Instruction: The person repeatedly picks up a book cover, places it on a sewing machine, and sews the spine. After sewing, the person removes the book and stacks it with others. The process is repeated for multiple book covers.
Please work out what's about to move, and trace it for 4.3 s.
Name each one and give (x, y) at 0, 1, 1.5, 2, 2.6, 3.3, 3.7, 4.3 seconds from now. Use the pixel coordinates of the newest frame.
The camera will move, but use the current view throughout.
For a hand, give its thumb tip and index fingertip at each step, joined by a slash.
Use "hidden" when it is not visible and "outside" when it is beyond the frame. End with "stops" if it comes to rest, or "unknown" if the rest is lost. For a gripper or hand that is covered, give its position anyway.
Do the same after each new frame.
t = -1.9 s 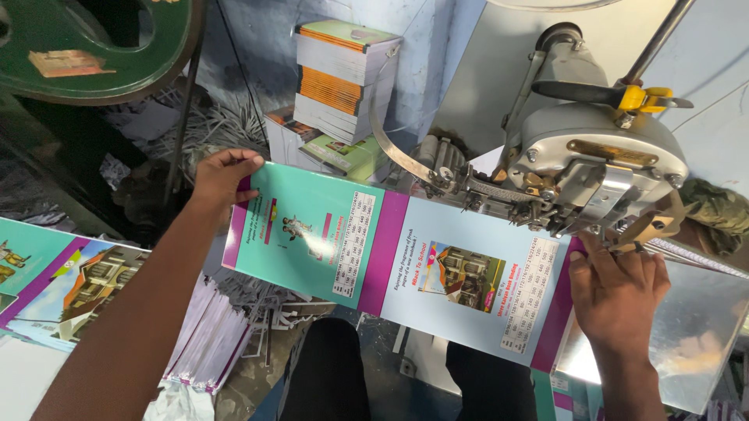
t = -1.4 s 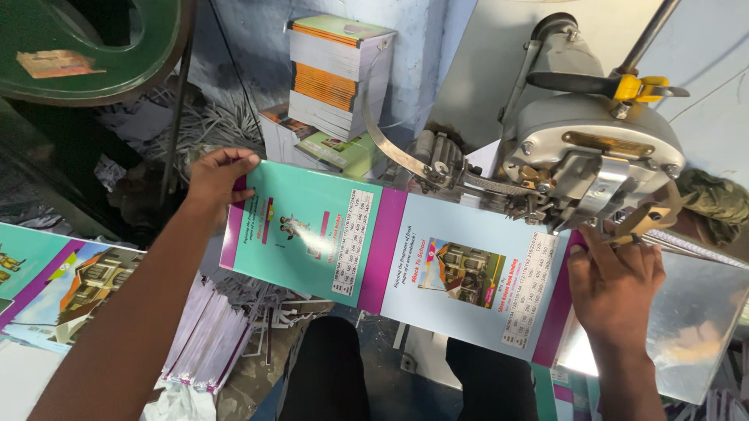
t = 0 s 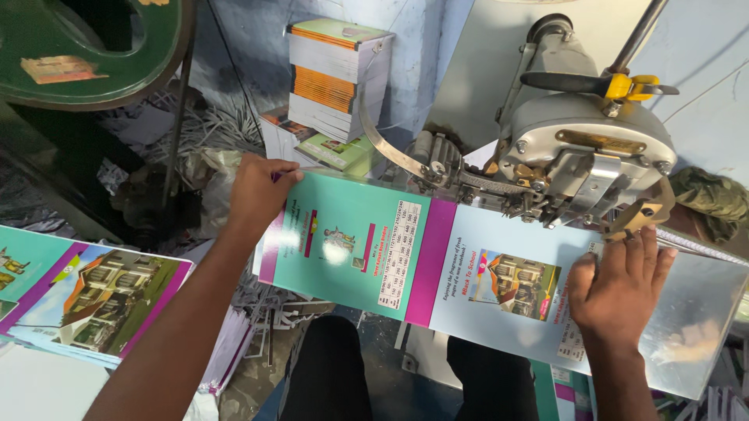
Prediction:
teal and blue notebook with purple bands: (429, 263) (463, 269) (482, 274) (492, 277) (501, 278) (556, 292) (565, 294) (569, 293)
left hand: (300, 175)/(295, 164) (327, 181)/(321, 170) (345, 184)/(338, 175) (353, 186)/(346, 177) (349, 206)/(342, 187) (396, 222)/(396, 205) (404, 224)/(404, 205) (407, 223)/(408, 205)
right hand: (587, 261)/(612, 238) (549, 252)/(568, 215) (568, 259)/(584, 216) (580, 260)/(602, 226) (591, 261)/(607, 226) (566, 254)/(592, 221) (575, 257)/(601, 228) (574, 254)/(603, 224)

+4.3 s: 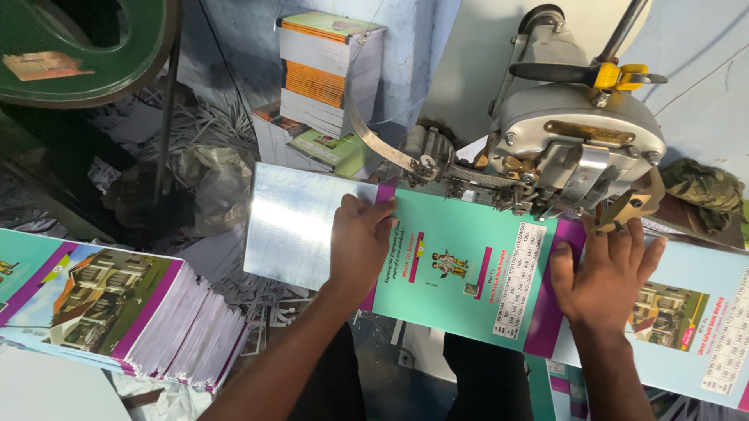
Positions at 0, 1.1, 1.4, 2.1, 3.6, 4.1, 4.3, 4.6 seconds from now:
teal and blue notebook with purple bands: (555, 289) (613, 301) (615, 305) (663, 314) (690, 321) (682, 323) (682, 324) (688, 328)
left hand: (393, 221)/(394, 202) (448, 240)/(452, 220) (450, 239)/(453, 220) (480, 248)/(483, 224) (495, 271)/(494, 234) (491, 279)/(490, 236) stops
right hand: (560, 249)/(589, 218) (555, 256)/(586, 225) (559, 255)/(591, 224) (533, 248)/(555, 214) (566, 261)/(592, 232) (701, 302)/(688, 243) (735, 309)/(704, 249) (737, 296)/(729, 264)

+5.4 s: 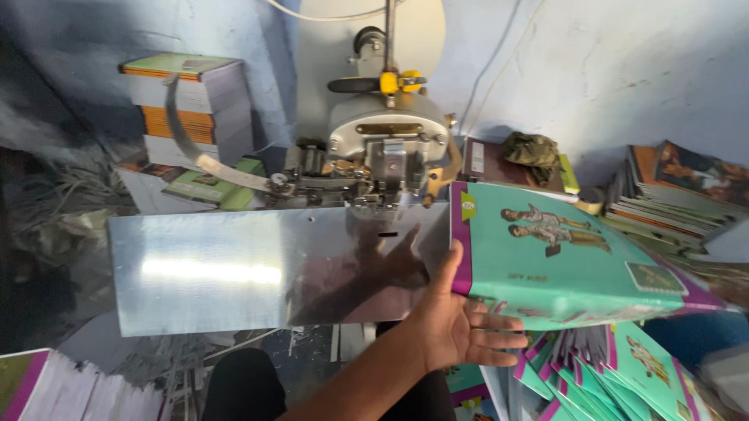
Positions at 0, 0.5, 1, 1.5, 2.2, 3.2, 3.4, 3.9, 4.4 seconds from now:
teal and blue notebook with purple bands: (644, 275) (688, 349) (695, 343) (623, 319) (677, 311) (701, 370) (666, 358) stops
left hand: (452, 249)/(507, 300) (518, 286)/(527, 310) (560, 288)/(568, 288) (542, 260)/(553, 271) (540, 287)/(552, 286) (518, 314)/(524, 309) (511, 309)/(518, 304) (468, 278)/(476, 268) (419, 252)/(417, 234)
right hand: (692, 307)/(690, 289) (719, 405)/(722, 387) (698, 420)/(704, 404) (582, 359)/(597, 344) (648, 362)/(636, 341) (660, 368)/(644, 368) (628, 373)/(621, 371) (621, 334)/(615, 333) (561, 252)/(563, 241)

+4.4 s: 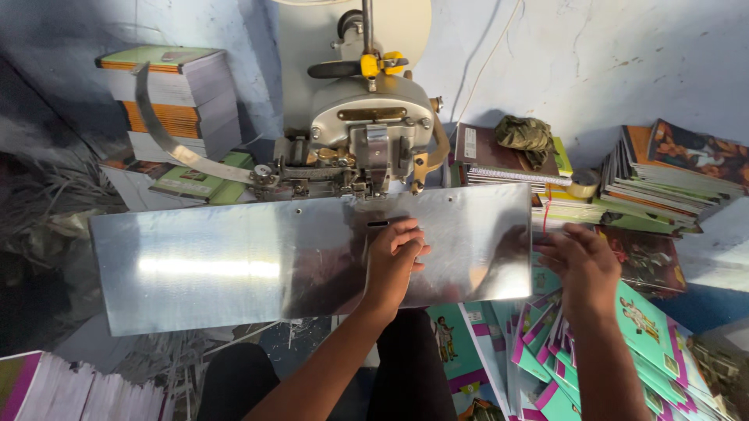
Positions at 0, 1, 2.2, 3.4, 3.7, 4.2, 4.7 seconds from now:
teal and blue notebook with purple bands: (12, 380) (12, 380) (12, 380) (12, 380) (12, 380) outside outside
left hand: (416, 242)/(415, 224) (265, 256)/(254, 231) (139, 306)/(126, 286) outside outside outside outside
right hand: (563, 239)/(565, 228) (358, 255)/(363, 223) (201, 257)/(172, 223) (189, 264)/(164, 229) (192, 264)/(169, 229) (192, 264)/(168, 230) (170, 283)/(158, 253)

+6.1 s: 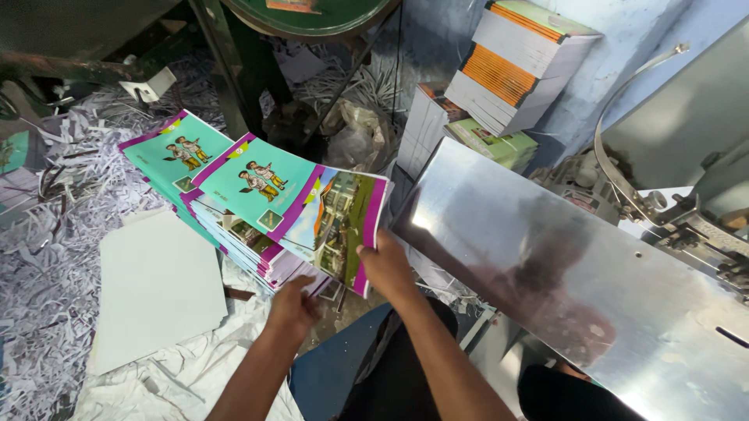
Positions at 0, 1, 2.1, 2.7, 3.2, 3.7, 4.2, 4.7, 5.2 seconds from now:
teal and blue notebook with purple bands: (298, 205) (335, 217) (343, 221) (347, 221) (346, 219) (375, 225) (406, 231) stops
left hand: (310, 278)/(313, 279) (371, 183)/(376, 166) (399, 198)/(396, 181) (397, 197)/(396, 184) (402, 198)/(402, 182) (436, 212)/(436, 185) (412, 193)/(391, 173) (316, 125)/(297, 149) (290, 140)/(288, 153)
right hand: (360, 246)/(363, 236) (419, 254)/(414, 242) (457, 253)/(468, 235) (449, 237)/(488, 187) (437, 265)/(440, 260) (483, 287)/(483, 280) (540, 313)/(541, 305) (546, 318)/(546, 307) (548, 318)/(549, 305)

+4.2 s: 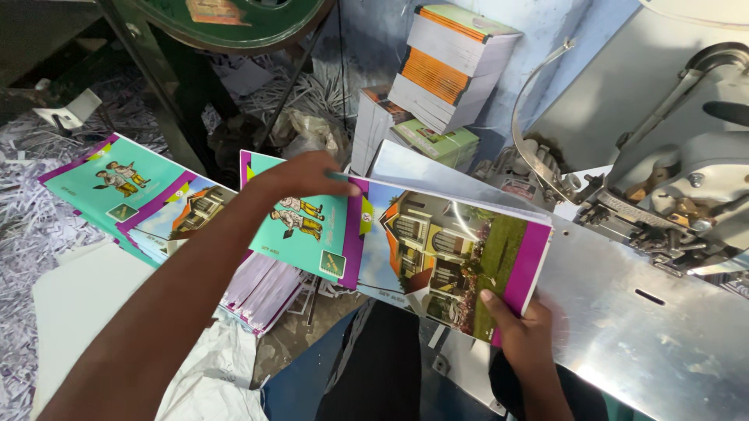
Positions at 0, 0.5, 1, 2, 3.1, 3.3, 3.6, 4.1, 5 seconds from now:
teal and blue notebook with purple bands: (353, 234) (355, 232) (359, 232) (354, 211) (334, 238) (306, 245) (287, 221) (273, 189) (347, 171)
left hand: (358, 196)/(337, 179) (256, 138)/(240, 163) (231, 154)/(233, 167) (176, 164)/(180, 145) (176, 139)/(178, 125) (157, 136)/(154, 122) (122, 126)/(117, 111) (88, 99)/(76, 86) (215, 62)/(208, 48)
right hand: (487, 297)/(488, 288) (492, 300)/(492, 290) (494, 299)/(495, 288) (580, 278)/(554, 259) (563, 290)/(541, 281) (542, 278)/(506, 269) (502, 268)/(481, 244) (476, 232)/(467, 194) (514, 219)/(509, 210)

